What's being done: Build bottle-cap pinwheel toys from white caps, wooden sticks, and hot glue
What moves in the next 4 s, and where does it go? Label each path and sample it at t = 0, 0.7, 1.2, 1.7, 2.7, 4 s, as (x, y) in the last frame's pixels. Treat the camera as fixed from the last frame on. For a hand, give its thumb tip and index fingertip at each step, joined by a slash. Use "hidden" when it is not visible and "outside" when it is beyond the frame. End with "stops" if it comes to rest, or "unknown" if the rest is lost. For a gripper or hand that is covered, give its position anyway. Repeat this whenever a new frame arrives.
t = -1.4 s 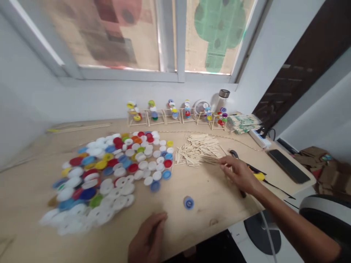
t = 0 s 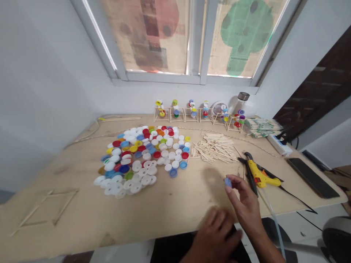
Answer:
small blue bottle cap: (228, 183) (193, 187) stops
left hand: (240, 254)/(243, 233) (157, 209)/(162, 201) (139, 174)/(142, 169) (149, 163)/(156, 162) (155, 182)/(156, 181) (134, 163)/(141, 163)
right hand: (226, 188)/(226, 178) (194, 191)/(190, 185) stops

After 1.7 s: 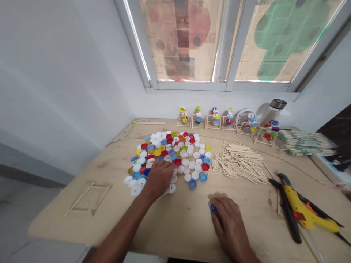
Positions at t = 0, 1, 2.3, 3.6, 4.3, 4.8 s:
left hand: (172, 171)/(177, 170) (175, 192)/(176, 191) (158, 168)/(164, 168) (153, 179)/(155, 183) (149, 177)/(149, 183) (148, 174)/(150, 181)

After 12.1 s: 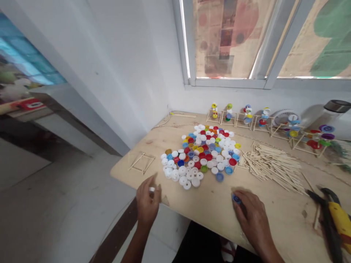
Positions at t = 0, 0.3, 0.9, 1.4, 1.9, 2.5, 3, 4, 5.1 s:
white bottle cap: (152, 190) (169, 193) (207, 200) hidden hidden hidden hidden hidden hidden

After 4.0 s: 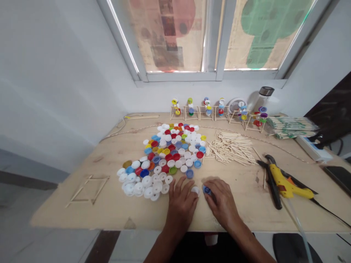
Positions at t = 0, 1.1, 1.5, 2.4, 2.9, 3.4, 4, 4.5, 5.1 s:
small blue bottle cap: (207, 190) (204, 191) (196, 167) hidden hidden hidden hidden hidden hidden
white bottle cap with center hole: hidden hidden hidden hidden (174, 197) (188, 199) (198, 201) (209, 189) (208, 189)
white bottle cap: (195, 191) (198, 192) (191, 169) hidden hidden hidden hidden hidden hidden
left hand: (195, 196)/(198, 198) (195, 195)/(201, 188) (190, 172)/(194, 164) (158, 193)/(156, 184) (171, 200)/(170, 194) (184, 200)/(189, 199) (198, 199)/(200, 199) (201, 200)/(204, 187) (206, 194)/(207, 181)
right hand: (208, 194)/(203, 185) (206, 194)/(200, 187) (199, 171)/(194, 164) (193, 200)/(186, 195) (188, 206)/(184, 193) (190, 206)/(184, 195) (197, 207)/(194, 198) (211, 194)/(211, 183) (298, 198)/(289, 183)

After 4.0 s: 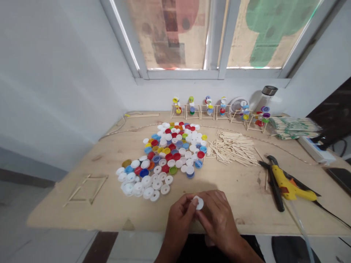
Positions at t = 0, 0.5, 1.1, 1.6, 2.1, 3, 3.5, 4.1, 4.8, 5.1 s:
yellow hot glue gun: (288, 188) (288, 188) (282, 184) (282, 184) (332, 174) (232, 213) (229, 212) stops
white bottle cap with center hole: (198, 203) (209, 190) (208, 190) (209, 191) (209, 192) (203, 196) stops
left hand: (198, 201)/(200, 200) (201, 201)/(204, 188) (206, 195)/(208, 182) (208, 194)/(210, 187) (208, 195)/(211, 188) (202, 200)/(203, 190) stops
right hand: (197, 209)/(194, 200) (212, 195)/(211, 184) (300, 200)/(291, 184) (292, 193)/(284, 181) (309, 176)/(306, 173) (226, 220)/(226, 224) (222, 218)/(228, 225) stops

